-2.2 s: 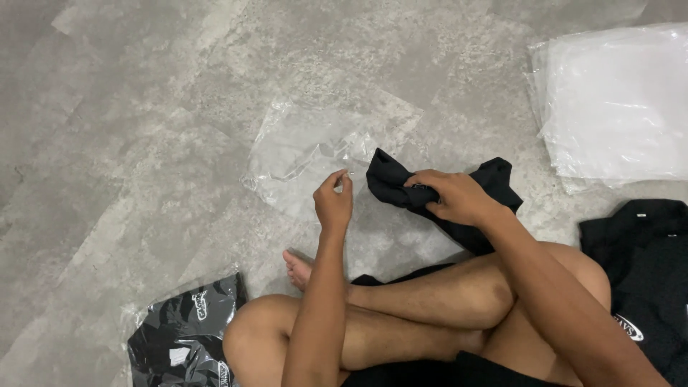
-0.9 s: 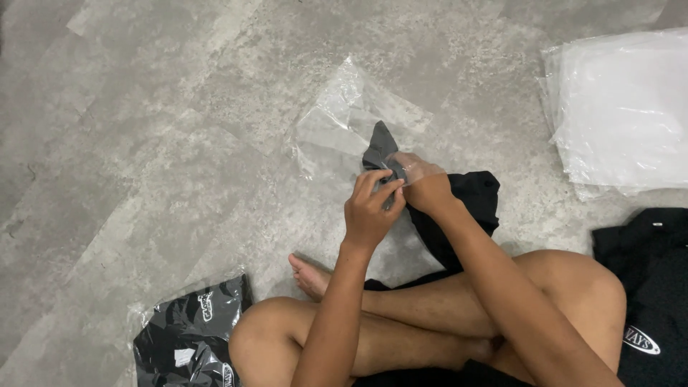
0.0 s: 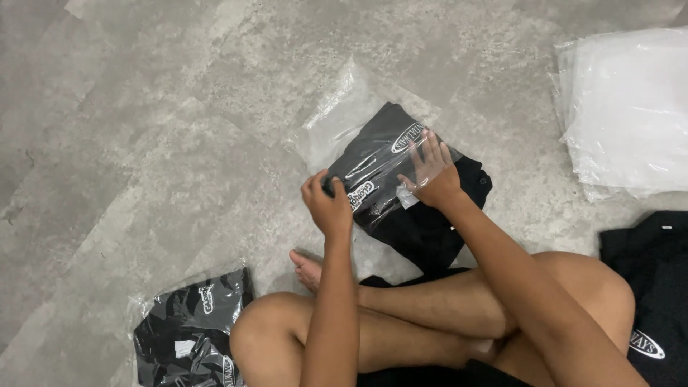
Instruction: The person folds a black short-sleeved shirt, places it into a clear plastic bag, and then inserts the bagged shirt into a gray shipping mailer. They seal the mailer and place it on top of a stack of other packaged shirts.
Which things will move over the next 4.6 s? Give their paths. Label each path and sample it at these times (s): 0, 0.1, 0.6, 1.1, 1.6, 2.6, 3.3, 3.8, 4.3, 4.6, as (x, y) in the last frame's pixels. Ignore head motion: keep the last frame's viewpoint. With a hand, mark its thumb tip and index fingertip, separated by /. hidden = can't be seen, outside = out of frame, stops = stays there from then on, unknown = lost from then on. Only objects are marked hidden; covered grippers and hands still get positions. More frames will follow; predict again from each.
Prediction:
black short-sleeved shirt with white logos: (403, 188) (400, 188) (396, 180) (391, 188) (391, 181) (386, 175) (386, 159) (378, 164) (377, 159) (376, 158)
clear plastic bag: (371, 140) (367, 143) (372, 137) (375, 140) (371, 145) (373, 139) (370, 121) (360, 119) (359, 117) (357, 114)
left hand: (338, 183)/(329, 174) (330, 192)/(314, 192) (351, 188)/(338, 192) (348, 199)/(339, 201) (421, 223)/(388, 186) (409, 215)/(423, 186) (426, 201)/(399, 175) (331, 204)/(325, 199) (332, 199)/(335, 201) (341, 205)/(339, 195)
right hand: (397, 178)/(411, 144) (392, 176)/(409, 146) (444, 183)/(438, 175) (427, 209)/(440, 190) (438, 195)/(450, 191) (450, 205)/(425, 203) (467, 195)/(430, 177) (397, 195)/(396, 193) (392, 197)/(400, 191) (391, 198)/(398, 193)

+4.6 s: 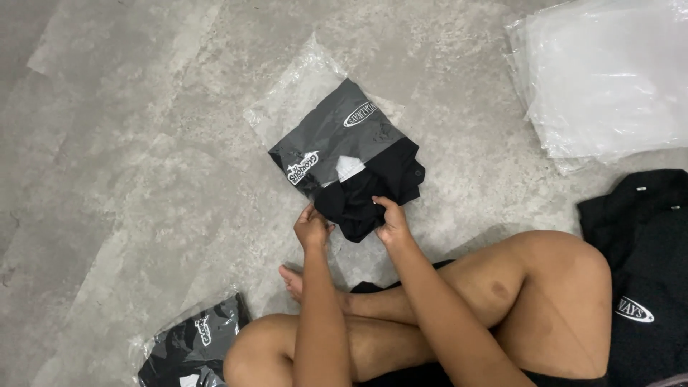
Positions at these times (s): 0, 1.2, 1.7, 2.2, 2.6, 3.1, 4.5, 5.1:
black short-sleeved shirt with white logos: (348, 161) (345, 162) (339, 161) (341, 162) (336, 162) (335, 172) (334, 166) (341, 156)
clear plastic bag: (323, 120) (323, 123) (310, 135) (324, 138) (318, 141) (318, 150) (325, 148) (340, 132)
left hand: (322, 212)/(318, 203) (313, 213)/(312, 205) (328, 219)/(295, 206) (348, 185)/(351, 164) (351, 183)/(353, 168) (360, 179)/(359, 176) (376, 170)/(380, 175) (382, 189)/(385, 168)
right hand: (369, 198)/(377, 191) (370, 196)/(375, 188) (366, 189)/(374, 179) (364, 209)/(372, 193) (359, 201)/(365, 183) (372, 191)/(363, 190) (370, 171)/(377, 180) (360, 190)/(362, 197)

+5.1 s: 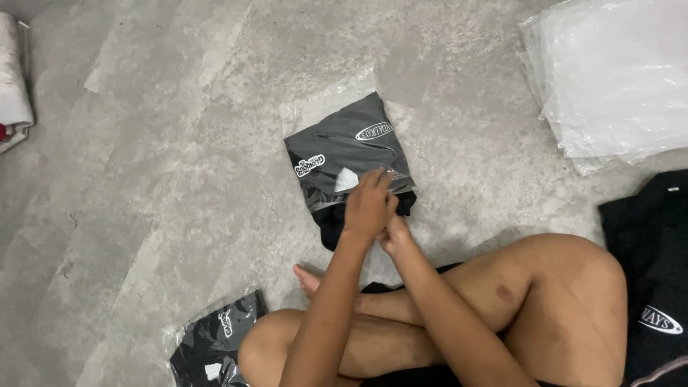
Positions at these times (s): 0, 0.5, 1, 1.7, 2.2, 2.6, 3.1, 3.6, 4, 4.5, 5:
black short-sleeved shirt with white logos: (348, 163) (349, 170) (354, 163) (344, 146) (337, 140) (339, 151) (339, 151) (335, 160) stops
clear plastic bag: (344, 142) (347, 145) (344, 141) (338, 139) (336, 138) (338, 149) (339, 151) (335, 160) stops
left hand: (390, 195)/(392, 175) (349, 208)/(346, 197) (343, 209)/(344, 200) (341, 208)/(343, 200) (340, 211)/(342, 203) (354, 224)/(333, 200) (341, 232)/(336, 232) (320, 227)/(317, 227) (329, 235)/(326, 238) (326, 239)/(328, 247) (329, 243)/(334, 255)
right hand: (370, 195)/(374, 202) (384, 192)/(378, 193) (372, 203)/(372, 203) (363, 186)/(365, 183) (351, 178)/(352, 174) (396, 189)/(431, 174) (405, 185)/(404, 180) (409, 195)/(413, 192) (419, 191)/(420, 191) (371, 229)/(378, 225) (337, 236)/(336, 230)

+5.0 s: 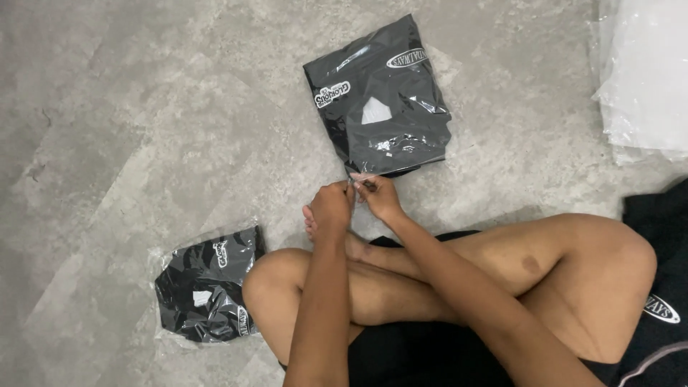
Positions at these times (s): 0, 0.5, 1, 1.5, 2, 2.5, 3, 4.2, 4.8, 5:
black short-sleeved shirt with white logos: (377, 99) (378, 102) (379, 101) (379, 103) (378, 100) (379, 104) (379, 97) (431, 91) (413, 139) (413, 135)
clear plastic bag: (377, 99) (378, 102) (379, 103) (381, 106) (380, 104) (379, 107) (381, 101) (430, 84) (412, 142) (412, 138)
left hand: (349, 188)/(351, 201) (334, 176)/(339, 178) (350, 182)/(352, 182) (354, 156)/(335, 134) (358, 158)/(328, 152) (370, 173)/(353, 175) (358, 170)/(346, 171) (446, 171)/(443, 165) (381, 232)/(387, 224) (373, 225)/(384, 219)
right hand: (354, 184)/(353, 178) (359, 189)/(361, 190) (369, 185)/(370, 178) (365, 195)/(368, 193) (391, 196)/(392, 202) (446, 141)/(451, 134) (445, 146)/(446, 152) (423, 58)/(425, 41) (452, 212)/(457, 206) (460, 222)/(463, 216)

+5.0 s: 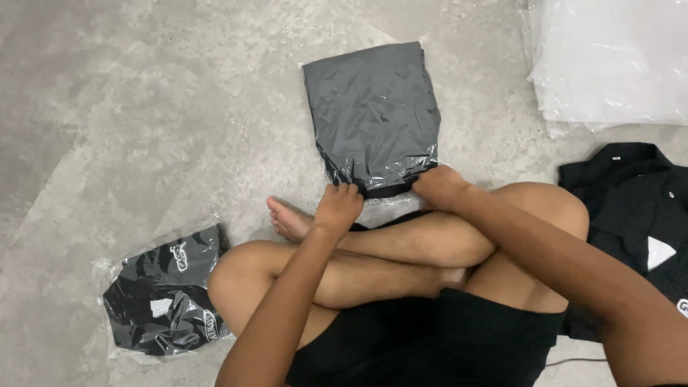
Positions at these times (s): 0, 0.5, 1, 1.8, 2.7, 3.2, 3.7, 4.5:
black short-sleeved shirt with white logos: (373, 118) (374, 114) (376, 119) (366, 97) (365, 95) (369, 97) stops
clear plastic bag: (373, 121) (374, 118) (376, 121) (366, 100) (365, 97) (369, 100) stops
left hand: (341, 212)/(352, 205) (379, 184)/(391, 167) (389, 188)/(392, 181) (378, 187)/(383, 171) (385, 175)/(382, 170) (375, 173)/(376, 174) (385, 169)/(383, 171) (360, 181)/(359, 180)
right hand: (423, 201)/(426, 195) (409, 188)/(407, 161) (411, 199)/(406, 178) (408, 175)/(409, 175) (410, 166)/(408, 166) (410, 164)/(409, 165) stops

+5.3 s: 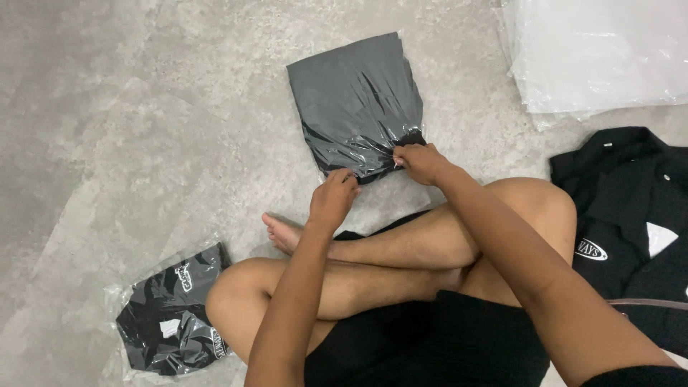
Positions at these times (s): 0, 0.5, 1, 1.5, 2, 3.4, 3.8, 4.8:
left hand: (359, 190)/(354, 189) (353, 179)/(350, 183) (354, 178)/(353, 181) (348, 178)/(348, 181) (346, 179)/(346, 181) (345, 180)/(347, 181) (342, 183)/(340, 184) (326, 183)/(321, 183)
right hand: (398, 160)/(398, 166) (399, 160)/(402, 166) (399, 164)/(404, 168) (418, 151)/(419, 154) (413, 181)/(416, 176) (412, 158)/(414, 159) (411, 160)/(424, 157) (414, 160)/(427, 159)

